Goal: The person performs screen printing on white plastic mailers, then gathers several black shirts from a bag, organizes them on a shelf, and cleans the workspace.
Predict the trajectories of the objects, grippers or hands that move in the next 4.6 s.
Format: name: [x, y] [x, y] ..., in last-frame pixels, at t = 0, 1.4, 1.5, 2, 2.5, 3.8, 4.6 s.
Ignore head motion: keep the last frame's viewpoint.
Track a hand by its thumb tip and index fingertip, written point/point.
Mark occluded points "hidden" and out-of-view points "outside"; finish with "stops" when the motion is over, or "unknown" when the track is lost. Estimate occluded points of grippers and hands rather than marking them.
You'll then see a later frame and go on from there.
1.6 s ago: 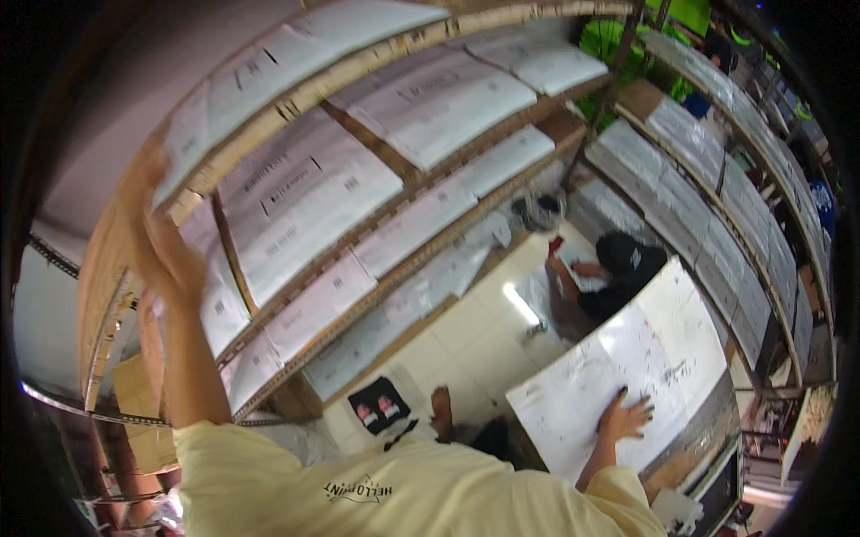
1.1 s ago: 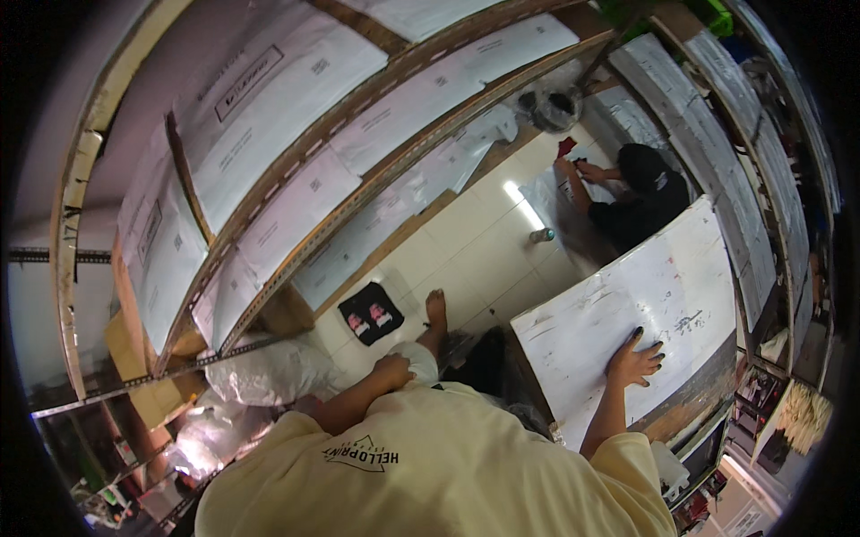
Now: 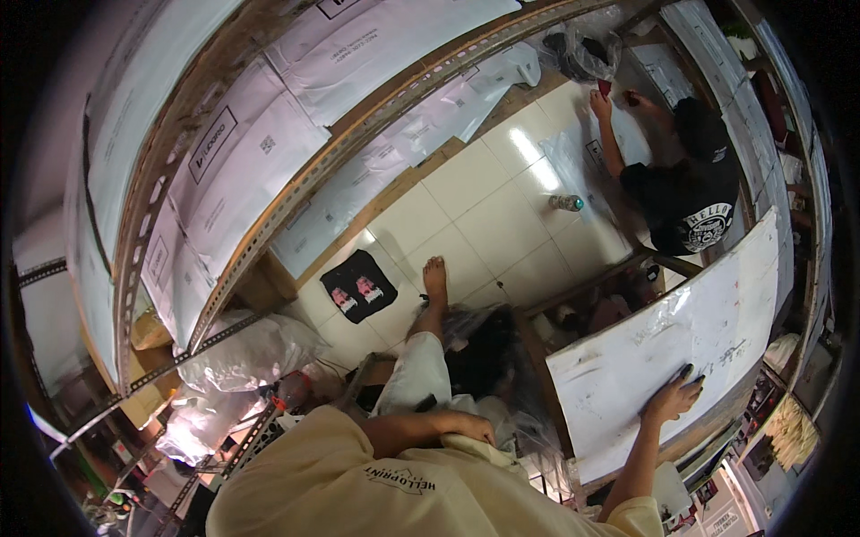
white printed plastic mailer: [374, 168] [374, 168] [374, 168] [451, 94] [459, 91] [491, 128] hidden
white printed plastic mailer: hidden hidden hidden hidden hidden [439, 193] [743, 379]
left hand: [488, 449]/[486, 447] [372, 159]/[363, 166] [375, 157]/[363, 166] [387, 133]/[380, 142] [384, 120]/[394, 127] [398, 181]/[394, 178] unknown

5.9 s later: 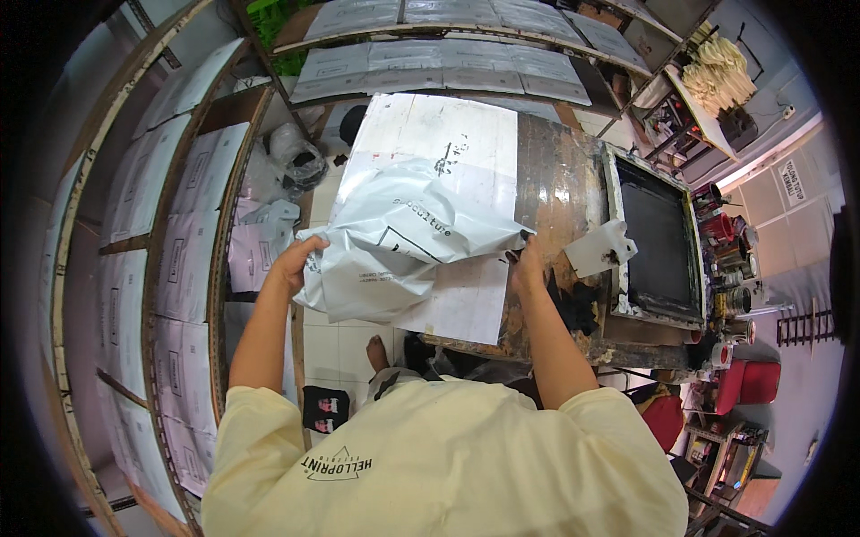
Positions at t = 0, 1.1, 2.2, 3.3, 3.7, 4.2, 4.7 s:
white printed plastic mailer: [400, 244] [597, 259] [587, 271] [524, 241] [441, 255] [422, 252] [438, 256]
white printed plastic mailer: [376, 282] [402, 141] [421, 207] [438, 161] stops
left hand: [323, 241]/[330, 242] [346, 90]/[342, 102] [417, 244]/[387, 218] [402, 260]/[406, 249] [357, 246]/[337, 229] [345, 236]/[324, 220] [404, 313]/[399, 304]
right hand: [529, 234]/[519, 228] [668, 277]/[676, 247] [705, 236]/[712, 207] [668, 254]/[676, 234] [525, 326]/[526, 322] [491, 357]/[483, 355] [582, 333]/[590, 321]

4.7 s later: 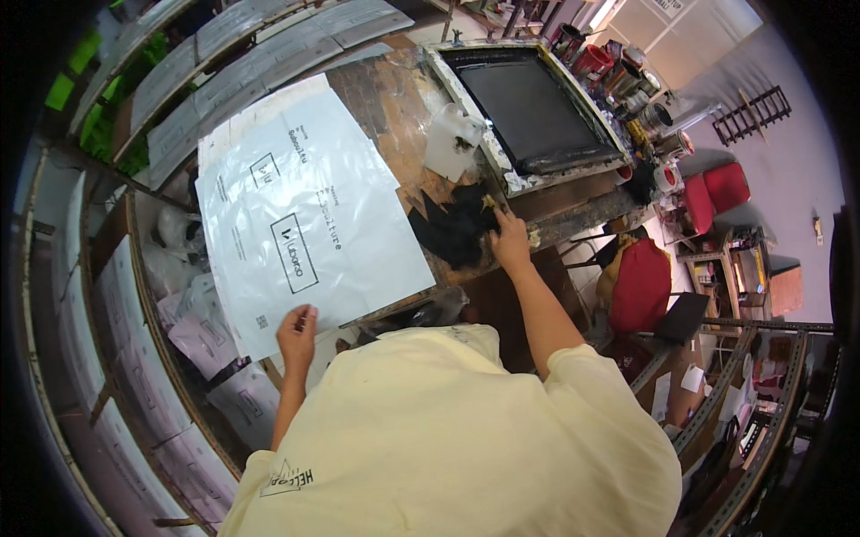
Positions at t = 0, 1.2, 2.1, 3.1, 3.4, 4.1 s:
small black rag: [473, 208] [442, 250] [459, 104] [464, 102] [500, 82] [469, 208]
translucent plastic jug: [451, 141] [451, 141] [451, 141] [444, 147] [449, 127] [422, 183]
left hand: [311, 312]/[306, 307] [428, 252]/[426, 243] [324, 357]/[326, 356] [333, 406]/[334, 409] [330, 399]/[330, 402] [334, 408]/[334, 412]
right hand: [497, 231]/[499, 215] [450, 259]/[444, 235] [464, 107]/[461, 94] [455, 129]/[455, 89] [471, 94]/[483, 75] [461, 183]/[446, 182]

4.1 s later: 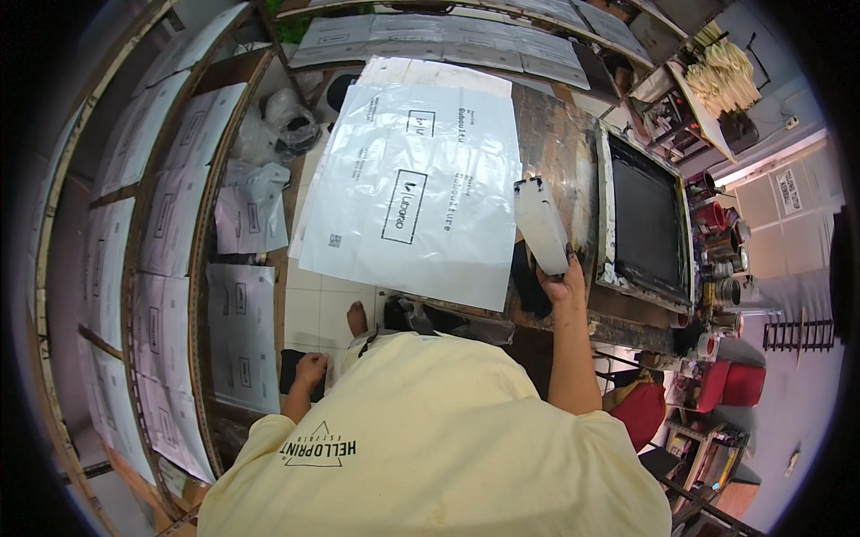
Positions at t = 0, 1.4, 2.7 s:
small black rag: [558, 270] [610, 170] [446, 242]
translucent plastic jug: [540, 226] [584, 197] [585, 198]
left hand: [327, 355]/[323, 359] [348, 321]/[343, 316] [454, 316]/[443, 266]
right hand: [570, 247]/[559, 238] [594, 186]/[617, 164] [451, 253]/[451, 240]

